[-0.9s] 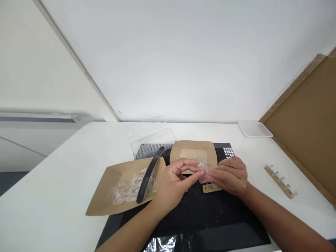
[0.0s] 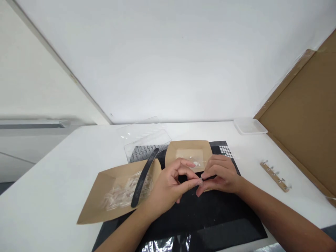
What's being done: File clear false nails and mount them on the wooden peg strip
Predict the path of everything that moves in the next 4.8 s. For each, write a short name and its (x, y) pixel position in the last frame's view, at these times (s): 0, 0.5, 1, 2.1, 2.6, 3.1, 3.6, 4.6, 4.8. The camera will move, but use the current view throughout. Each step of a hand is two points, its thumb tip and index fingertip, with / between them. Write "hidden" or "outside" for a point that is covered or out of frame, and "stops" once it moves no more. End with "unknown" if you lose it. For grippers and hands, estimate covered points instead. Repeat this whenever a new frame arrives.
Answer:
clear false nail: (200, 181) (200, 181) (200, 178) (201, 177) (226, 178) (223, 181) stops
left hand: (201, 178)/(193, 167) (201, 178)/(193, 168) (200, 175)/(191, 167) (199, 175)/(192, 167) (198, 177)/(206, 180) (196, 176)/(205, 177) (197, 178)/(205, 179) stops
right hand: (197, 198)/(204, 178) (195, 197)/(200, 177) (196, 195)/(198, 173) (199, 195)/(198, 172) (223, 190)/(223, 174) (221, 191)/(222, 176) (219, 192)/(221, 177) (223, 191)/(224, 185) (223, 187)/(225, 187)

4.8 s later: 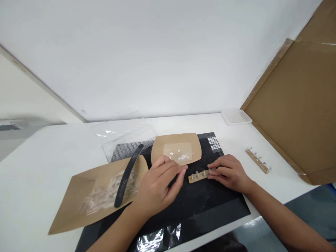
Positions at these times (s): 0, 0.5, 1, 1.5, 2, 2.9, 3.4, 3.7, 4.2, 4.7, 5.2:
clear false nail: hidden hidden hidden hidden hidden hidden hidden hidden hidden (138, 176) (163, 176)
left hand: (183, 171)/(189, 171) (182, 170)/(189, 170) (180, 169)/(186, 170) (178, 170)/(183, 170) (178, 168)/(181, 168) (154, 164)/(160, 163) (94, 198)/(102, 192) (108, 194)/(107, 199) (96, 192)/(98, 195) (130, 188)/(136, 184) (164, 190)/(169, 185)
right hand: (211, 177)/(213, 176) (211, 173)/(215, 178) (211, 172)/(216, 178) (210, 174)/(213, 177) (209, 180)/(215, 175) (232, 155)/(222, 145) (224, 159)/(221, 145) (224, 158)/(221, 148) (223, 159)/(220, 150) (202, 174)/(201, 170) (166, 183)/(169, 181)

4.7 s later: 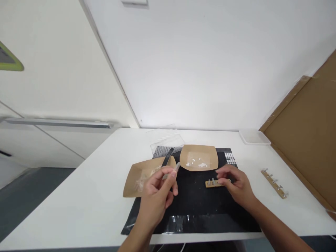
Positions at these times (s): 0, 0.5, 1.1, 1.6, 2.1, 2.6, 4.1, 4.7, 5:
clear false nail: (177, 167) (193, 170) (203, 161) (211, 155) (216, 151) (212, 154) (206, 156) (205, 157) (203, 158)
black curved nail file: (166, 159) (166, 159) (167, 161) (181, 152) (197, 151) (201, 155) (203, 154) stops
left hand: (175, 171)/(175, 172) (193, 178)/(195, 177) (167, 167)/(162, 168) (177, 153)/(175, 155) (197, 155)/(194, 150) (202, 160)/(203, 161) (204, 158)/(204, 167) (203, 158)/(203, 169) (203, 157)/(202, 166)
right hand: (218, 177)/(217, 173) (195, 174)/(196, 173) (207, 161)/(201, 159) (213, 154)/(213, 155) (217, 152)/(216, 151) (214, 156)/(213, 157) (208, 156)/(207, 161) (207, 157)/(205, 161) (206, 157)/(204, 161)

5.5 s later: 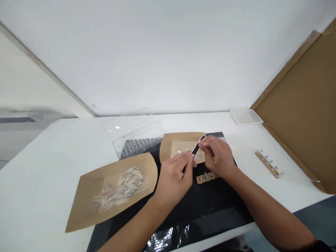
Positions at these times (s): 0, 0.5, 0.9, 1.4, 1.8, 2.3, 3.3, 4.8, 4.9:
clear false nail: (200, 143) (199, 144) (195, 149) (195, 145) (197, 146) (196, 150) (195, 146) stops
left hand: (195, 157)/(195, 169) (194, 155)/(194, 167) (193, 156)/(194, 168) (193, 156)/(194, 168) (195, 157)/(196, 171) (193, 156)/(194, 168) (192, 155)/(194, 159) (194, 156)/(198, 146) (195, 156)/(199, 146)
right hand: (203, 145)/(203, 152) (202, 146)/(202, 152) (198, 148)/(199, 155) (199, 148)/(199, 155) (200, 147)/(201, 154) (199, 149)/(199, 156) (199, 148)/(199, 154) (201, 151)/(196, 148) (201, 151)/(196, 148)

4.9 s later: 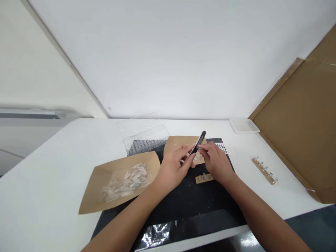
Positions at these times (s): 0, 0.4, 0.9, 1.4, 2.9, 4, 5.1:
clear false nail: (198, 147) (199, 148) (193, 147) (195, 145) (191, 150) (191, 148) (197, 150)
black curved nail file: (194, 150) (195, 151) (189, 150) (190, 149) (188, 148) stops
left hand: (196, 154)/(199, 147) (196, 154)/(200, 151) (189, 152)/(194, 154) (190, 152)/(194, 157) (189, 150)/(189, 164) (188, 149)/(192, 155) (190, 150)/(192, 148)
right hand: (201, 151)/(197, 148) (202, 151)/(201, 153) (195, 149)/(196, 155) (197, 146)/(198, 152) (195, 145)/(195, 151) (194, 147)/(194, 152) (198, 149)/(199, 150)

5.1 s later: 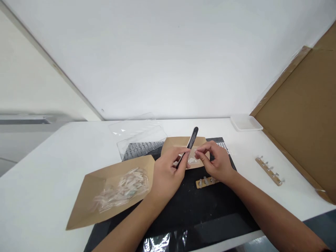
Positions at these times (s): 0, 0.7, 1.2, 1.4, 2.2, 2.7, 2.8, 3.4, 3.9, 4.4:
clear false nail: (196, 153) (196, 154) (196, 156) (196, 154) (198, 152) (198, 148) (196, 146) (194, 147) (194, 144) (192, 148)
black curved nail file: (188, 148) (192, 151) (193, 150) (191, 150) (194, 153) (193, 155) (191, 153) stops
left hand: (189, 153)/(190, 150) (195, 158)/(197, 154) (195, 157)/(197, 155) (195, 156)/(196, 154) (195, 157)/(198, 151) (194, 158)/(199, 153) (192, 157)/(197, 153) (191, 157)/(197, 154) (190, 157)/(197, 156) (191, 157)/(197, 159)
right hand: (197, 152)/(199, 153) (200, 159)/(196, 159) (196, 161)/(198, 151) (196, 154)/(197, 153) (201, 152)/(200, 155) (202, 149)/(202, 155) (201, 148)/(202, 155) (198, 147)/(199, 155) stops

